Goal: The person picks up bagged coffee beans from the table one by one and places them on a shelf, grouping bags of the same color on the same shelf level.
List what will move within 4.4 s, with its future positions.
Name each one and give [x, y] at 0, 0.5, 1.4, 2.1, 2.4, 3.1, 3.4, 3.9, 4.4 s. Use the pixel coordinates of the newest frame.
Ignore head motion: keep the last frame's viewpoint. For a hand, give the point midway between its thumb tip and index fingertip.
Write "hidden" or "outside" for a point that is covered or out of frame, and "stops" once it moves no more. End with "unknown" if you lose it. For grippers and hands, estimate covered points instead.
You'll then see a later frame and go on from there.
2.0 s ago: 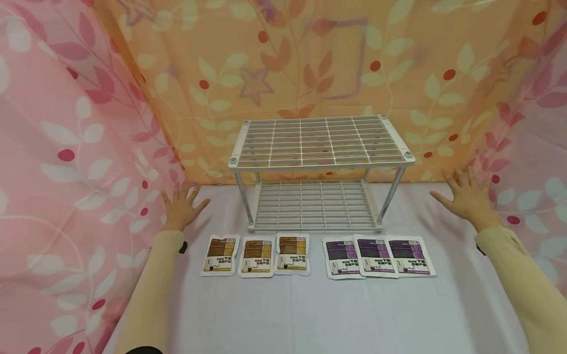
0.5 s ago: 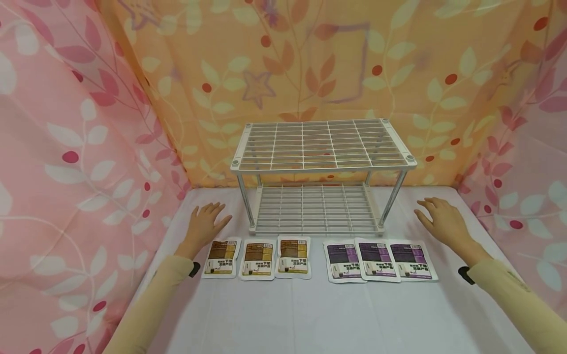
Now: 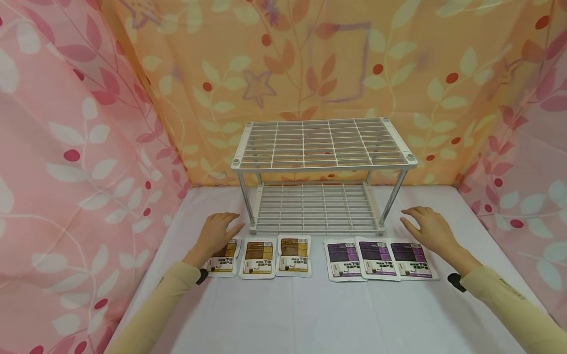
brown and yellow coffee bag: [294, 256] [294, 256] [294, 256] [294, 256] [294, 256] [294, 253] [296, 249] [302, 243] [313, 232]
left hand: [239, 221] [252, 229] [269, 242] [278, 248] [280, 250] [283, 253] [284, 253] [291, 248] [302, 239]
right hand: [403, 217] [388, 226] [351, 236] [322, 248] [314, 251] [307, 255] [307, 254] [312, 249] [324, 240]

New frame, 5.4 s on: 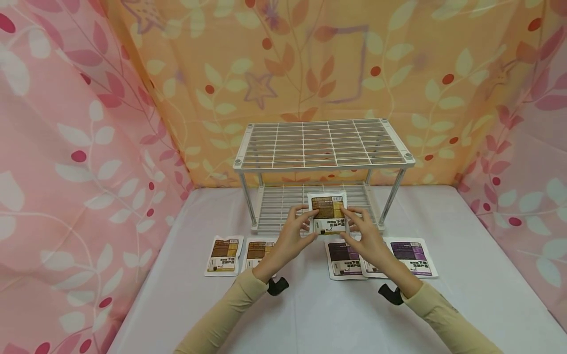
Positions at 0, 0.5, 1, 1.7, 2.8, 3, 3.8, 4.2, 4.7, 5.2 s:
brown and yellow coffee bag: [329, 213] [332, 205] [340, 196] [351, 183] [364, 160] [367, 157] [377, 148] [379, 145] stops
left hand: [318, 223] [321, 217] [330, 214] [344, 208] [358, 180] [362, 176] [374, 164] [377, 158] [376, 158] [369, 161]
right hand: [340, 223] [346, 216] [356, 210] [365, 204] [379, 176] [383, 173] [394, 160] [396, 156] [396, 155] [389, 157]

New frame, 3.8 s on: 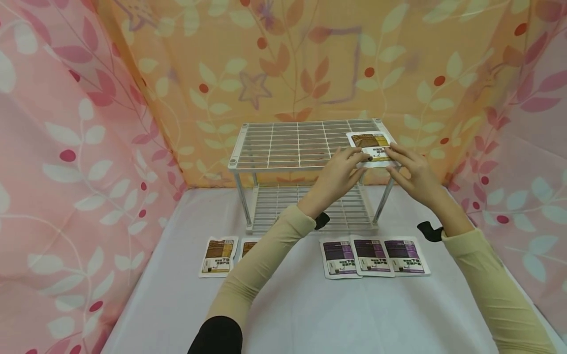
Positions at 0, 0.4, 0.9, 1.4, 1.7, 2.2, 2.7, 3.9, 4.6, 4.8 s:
left hand: [368, 163] [371, 158] [371, 158] [364, 161] [358, 164] [351, 174] [337, 185] [308, 208] [286, 218] [279, 222]
right hand: [388, 160] [390, 156] [390, 155] [383, 157] [378, 163] [368, 177] [356, 188] [321, 210] [309, 221] [306, 224]

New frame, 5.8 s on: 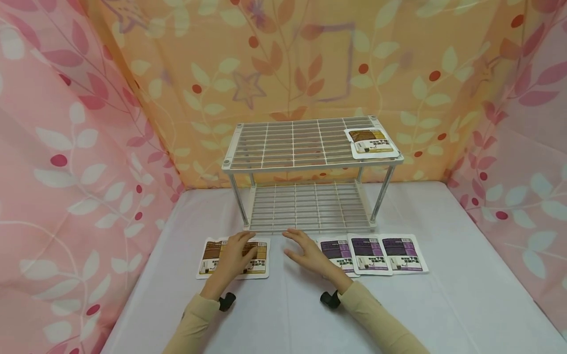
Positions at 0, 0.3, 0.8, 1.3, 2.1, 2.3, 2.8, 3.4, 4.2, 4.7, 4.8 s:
brown and yellow coffee bag: [253, 259] [253, 259] [253, 259] [253, 258] [257, 259] [262, 260] [263, 259] [264, 255] [277, 243] [284, 240] [286, 240]
left hand: [254, 243] [250, 247] [249, 253] [252, 255] [254, 258] [254, 257] [256, 257] [258, 254] [271, 251] [278, 250] [279, 251]
right hand: [283, 244] [278, 249] [267, 258] [262, 262] [265, 260] [265, 260] [265, 259] [275, 254] [285, 251] [292, 251] [293, 251]

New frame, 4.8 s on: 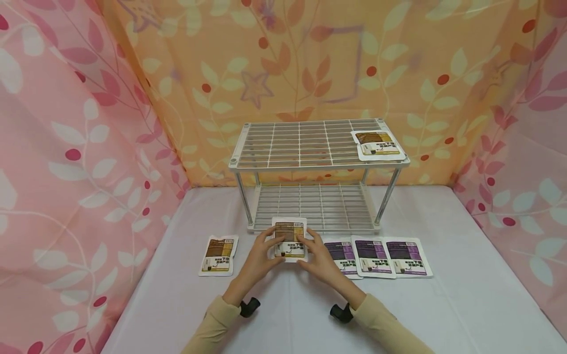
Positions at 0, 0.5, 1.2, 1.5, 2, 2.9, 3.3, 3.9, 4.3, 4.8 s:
brown and yellow coffee bag: [290, 239] [297, 235] [307, 223] [309, 218] [312, 209] [315, 196] [315, 185] [315, 169] [316, 161] [317, 156]
left hand: [283, 250] [291, 246] [297, 231] [299, 226] [302, 218] [304, 210] [304, 203] [306, 188] [307, 178] [307, 169]
right hand: [297, 250] [306, 247] [317, 236] [320, 232] [323, 224] [327, 214] [329, 204] [330, 186] [332, 176] [331, 168]

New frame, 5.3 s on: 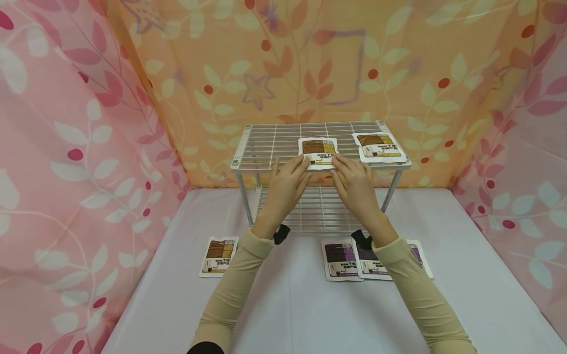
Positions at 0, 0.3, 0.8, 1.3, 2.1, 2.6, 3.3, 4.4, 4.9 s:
left hand: [310, 167] [311, 167] [311, 166] [308, 172] [294, 191] [285, 204] [264, 220] [227, 243] [212, 248]
right hand: [331, 166] [331, 165] [329, 165] [322, 173] [306, 196] [297, 208] [278, 225] [254, 251] [245, 257]

